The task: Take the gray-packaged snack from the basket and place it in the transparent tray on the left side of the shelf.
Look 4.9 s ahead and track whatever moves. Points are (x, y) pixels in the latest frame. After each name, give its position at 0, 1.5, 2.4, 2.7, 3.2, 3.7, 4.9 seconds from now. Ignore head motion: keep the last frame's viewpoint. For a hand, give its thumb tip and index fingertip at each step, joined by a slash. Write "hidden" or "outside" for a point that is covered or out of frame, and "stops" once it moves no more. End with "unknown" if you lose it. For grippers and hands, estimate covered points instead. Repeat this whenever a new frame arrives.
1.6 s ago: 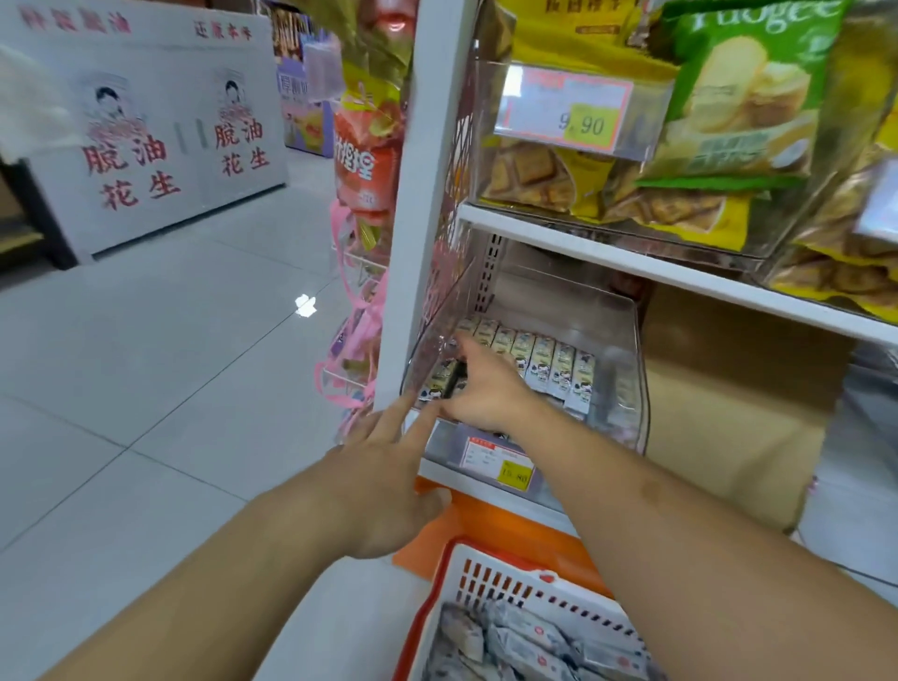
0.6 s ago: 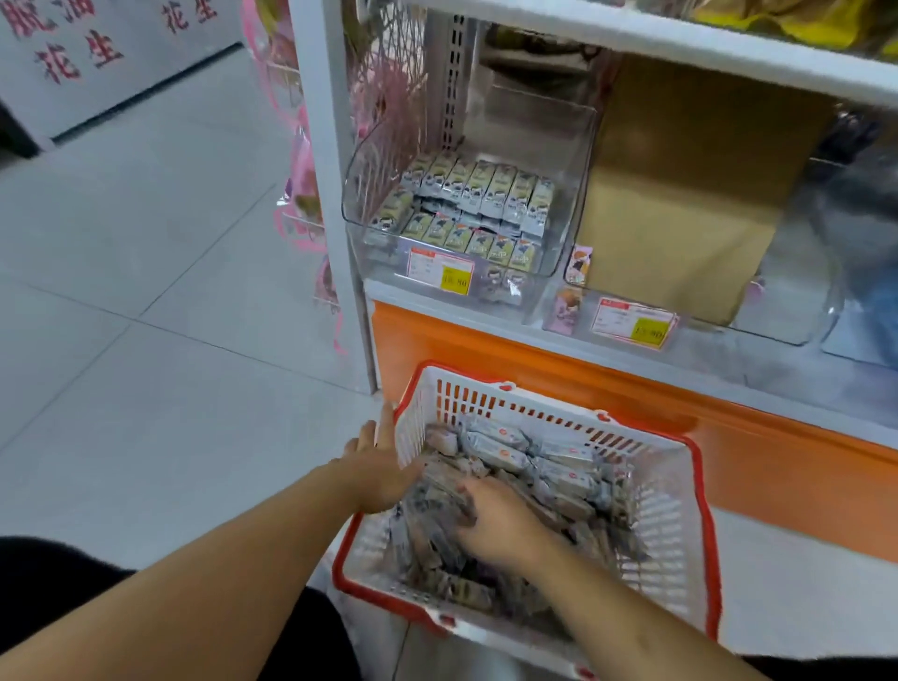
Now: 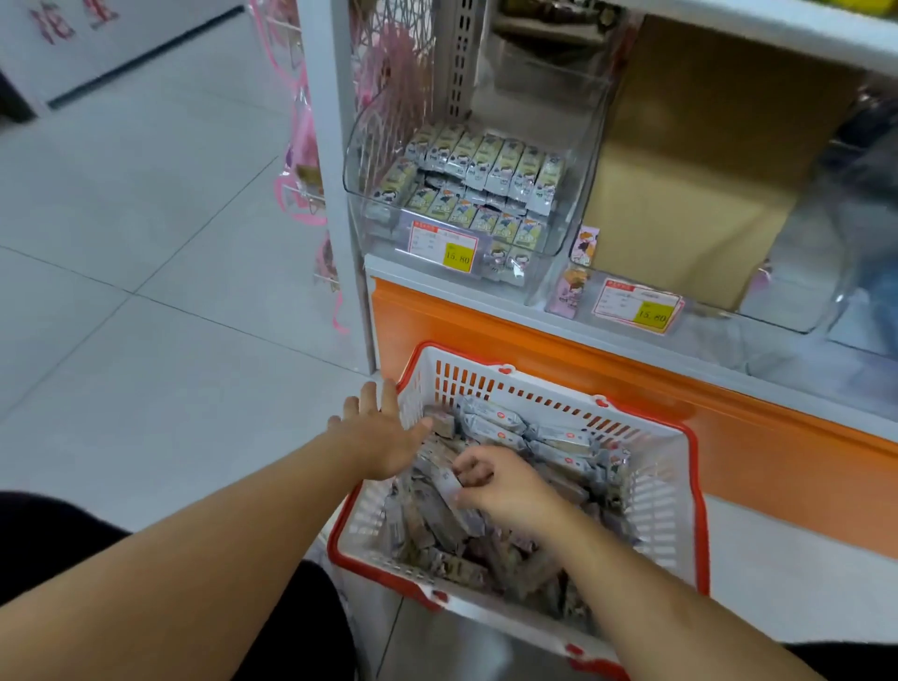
gray-wrapped snack bar: (450, 489) (500, 207) (419, 191) stops
gray-wrapped snack bar: hidden hidden hidden hidden hidden (457, 471) (517, 250)
left hand: (432, 415)/(391, 375) (437, 193)/(431, 178) (444, 227)/(423, 183) (460, 337)/(452, 337) (420, 426)/(385, 374) (420, 418)/(388, 372) (483, 228)/(478, 242)
right hand: (449, 498)/(451, 477) (478, 213)/(517, 130) (424, 189)/(445, 133) (490, 343)/(490, 309) (438, 490)/(450, 457) (473, 466)/(471, 456) (493, 285)/(528, 185)

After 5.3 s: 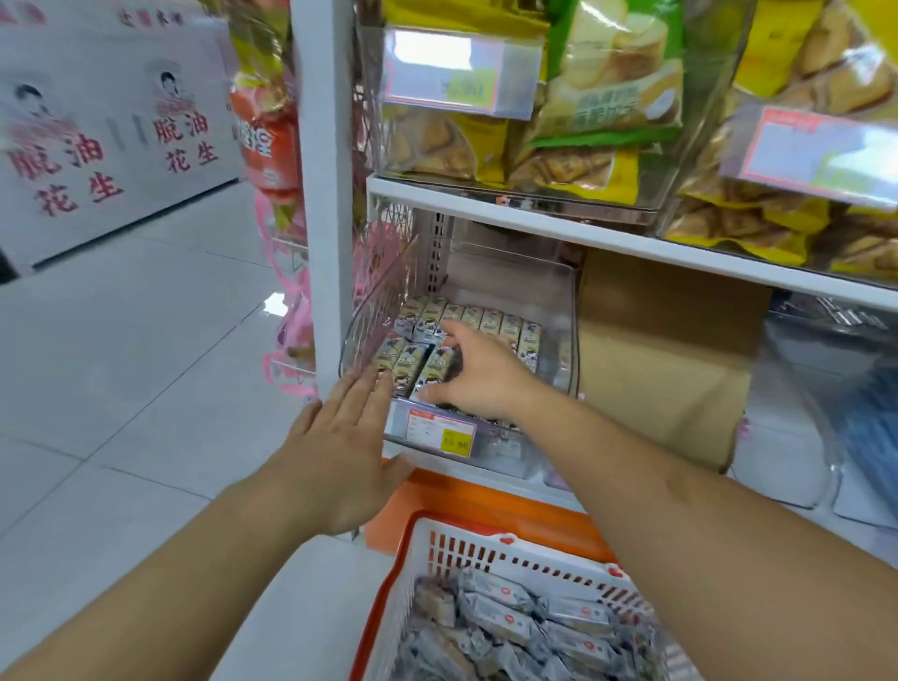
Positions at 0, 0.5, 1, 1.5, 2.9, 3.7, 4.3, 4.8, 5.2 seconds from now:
gray-wrapped snack bar: hidden hidden hidden (436, 670) (551, 544) (450, 376) stops
left hand: (415, 442)/(385, 362) (438, 439)/(409, 370) (425, 620)/(394, 543) (440, 653)/(389, 564) (562, 564)/(543, 565) (422, 442)/(399, 369) (465, 470)/(465, 429) (429, 642)/(392, 560) (438, 635)/(394, 553)
right hand: (410, 393)/(443, 318) (435, 387)/(450, 320) outside/(475, 607) outside/(455, 658) (551, 608)/(559, 467) (432, 400)/(456, 345) (472, 411)/(469, 384) (493, 645)/(499, 593) (495, 650)/(503, 614)

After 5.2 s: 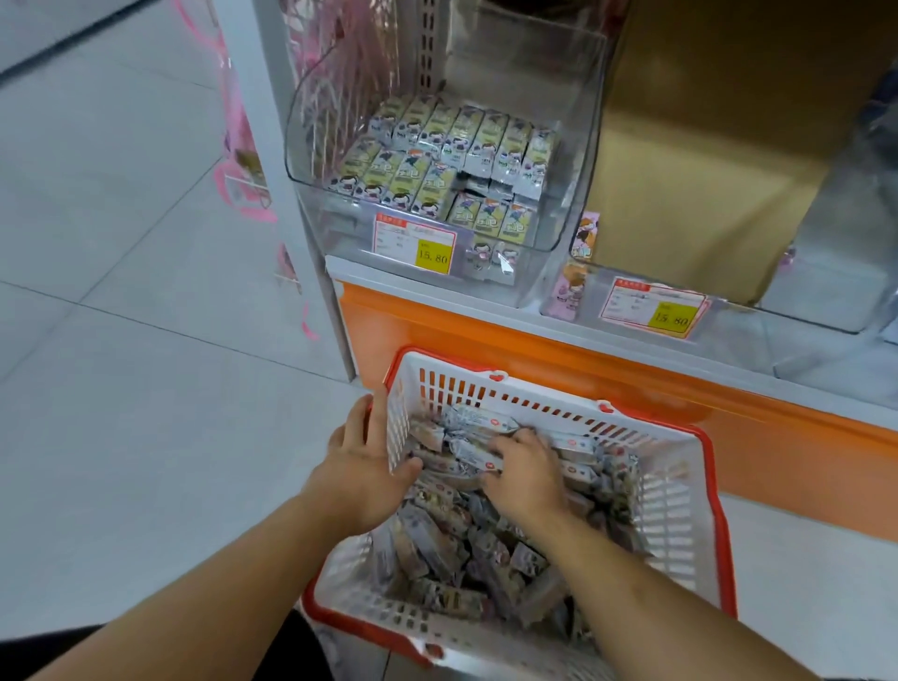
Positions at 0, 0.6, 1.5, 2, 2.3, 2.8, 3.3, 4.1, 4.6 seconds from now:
gray-wrapped snack bar: (477, 456) (512, 429) (532, 268) (494, 157) (474, 209) (462, 203) stops
gray-wrapped snack bar: hidden hidden hidden hidden hidden hidden hidden (473, 450) (493, 434)
left hand: (421, 455)/(378, 384) (508, 376)/(483, 381) (528, 336)/(551, 160) (495, 199)/(508, 64) (469, 235)/(493, 158) (452, 228)/(477, 145) (474, 409)/(464, 363) (427, 460)/(378, 388) (510, 424)/(498, 354)
right hand: (480, 471)/(490, 443) (532, 448)/(508, 340) (523, 324)/(554, 200) (601, 221)/(623, 111) (586, 241)/(605, 147) (592, 247)/(611, 149) (558, 418)/(544, 350) (496, 464)/(476, 430) (534, 420)/(491, 389)

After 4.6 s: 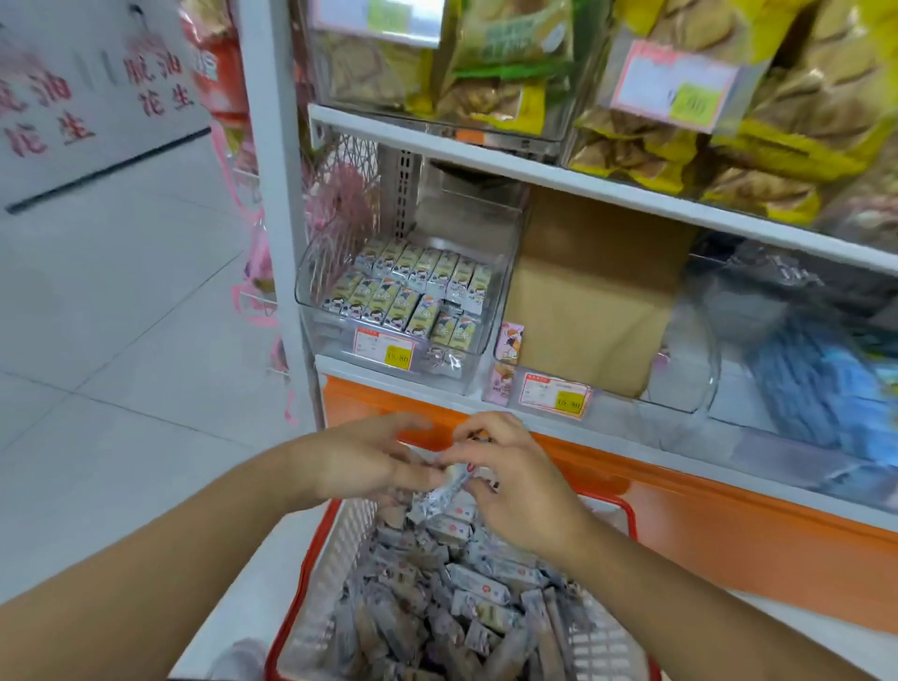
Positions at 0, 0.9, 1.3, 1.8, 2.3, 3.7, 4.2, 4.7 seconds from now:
gray-wrapped snack bar: (439, 494) (454, 324) (445, 323) stops
gray-wrapped snack bar: hidden hidden hidden hidden hidden (480, 418) (491, 381) (459, 313)
left hand: (447, 480)/(444, 430) (470, 360)/(481, 272) (454, 349)/(458, 296) (455, 315)/(451, 275) (373, 490)/(349, 453) (456, 434)/(460, 428) (492, 427)/(495, 330) (466, 342)/(469, 264)
right hand: (473, 484)/(438, 458) (493, 319)/(498, 260) (501, 335)/(509, 268) (499, 350)/(507, 276) (437, 521)/(435, 472) (495, 422)/(482, 366) (501, 364)/(496, 350) (502, 318)/(505, 268)

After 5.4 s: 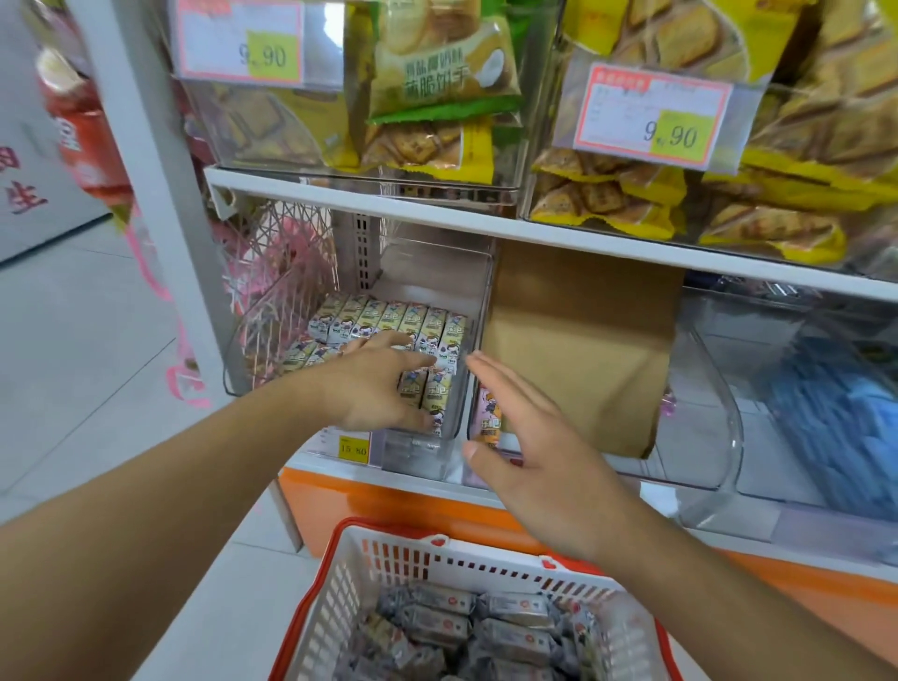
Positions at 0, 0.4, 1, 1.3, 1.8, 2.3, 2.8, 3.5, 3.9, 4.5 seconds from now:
gray-wrapped snack bar: hidden hidden hidden outside (453, 598) (456, 558) (370, 372) (327, 293) (320, 306) (320, 306)
left hand: (437, 424)/(435, 354) (391, 519)/(403, 494) (365, 644)/(301, 578) (366, 642)/(303, 578) (422, 556)/(439, 610) (453, 548)/(450, 526) (301, 403)/(310, 346) (296, 443)/(285, 363) (328, 479)/(329, 420) (349, 638)/(299, 572)
right hand: (470, 432)/(469, 345) (464, 540)/(452, 482) outside/(451, 655) outside (452, 644)/(435, 594) (445, 643)/(443, 466) (334, 413)/(373, 302) (284, 315)/(320, 256) (314, 376)/(332, 310) (393, 674)/(397, 612)

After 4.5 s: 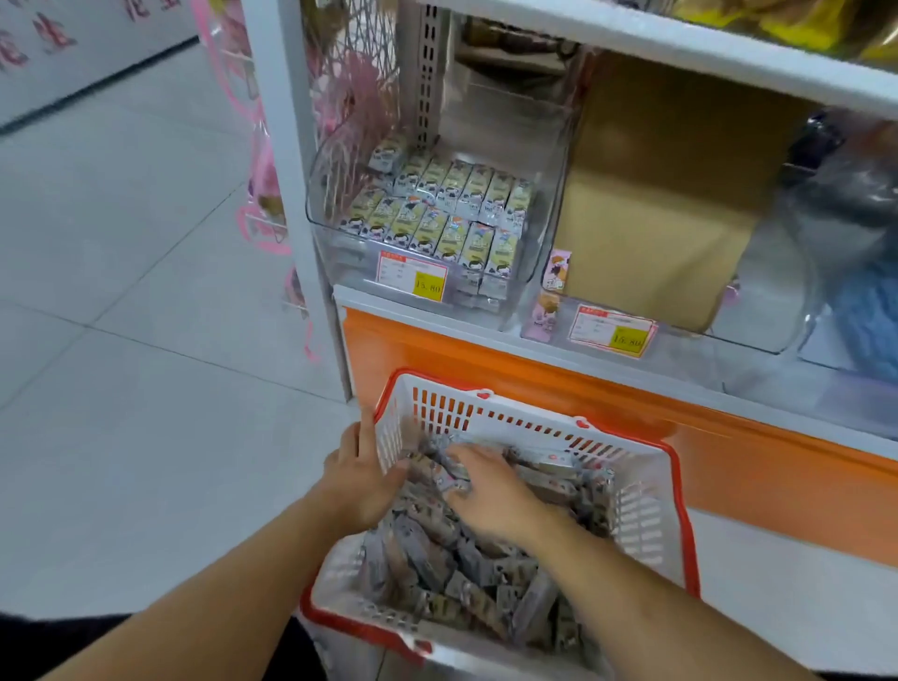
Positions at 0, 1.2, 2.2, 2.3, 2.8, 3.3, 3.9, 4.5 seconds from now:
gray-wrapped snack bar: (448, 480) (499, 431) (422, 163) (417, 156) (409, 145) (415, 153) stops
left hand: (408, 454)/(364, 401) (512, 448)/(498, 448) (372, 243)/(370, 196) (379, 251)/(366, 194) (381, 255)/(370, 193) (441, 355)/(436, 330) (430, 462)/(367, 401) (424, 430)/(377, 392)
right hand: (443, 486)/(445, 445) (544, 411)/(514, 346) (398, 175)/(433, 118) (396, 167)/(426, 127) (404, 153)/(424, 94) (479, 318)/(475, 285) (515, 499)/(520, 458) (508, 450)/(507, 422)

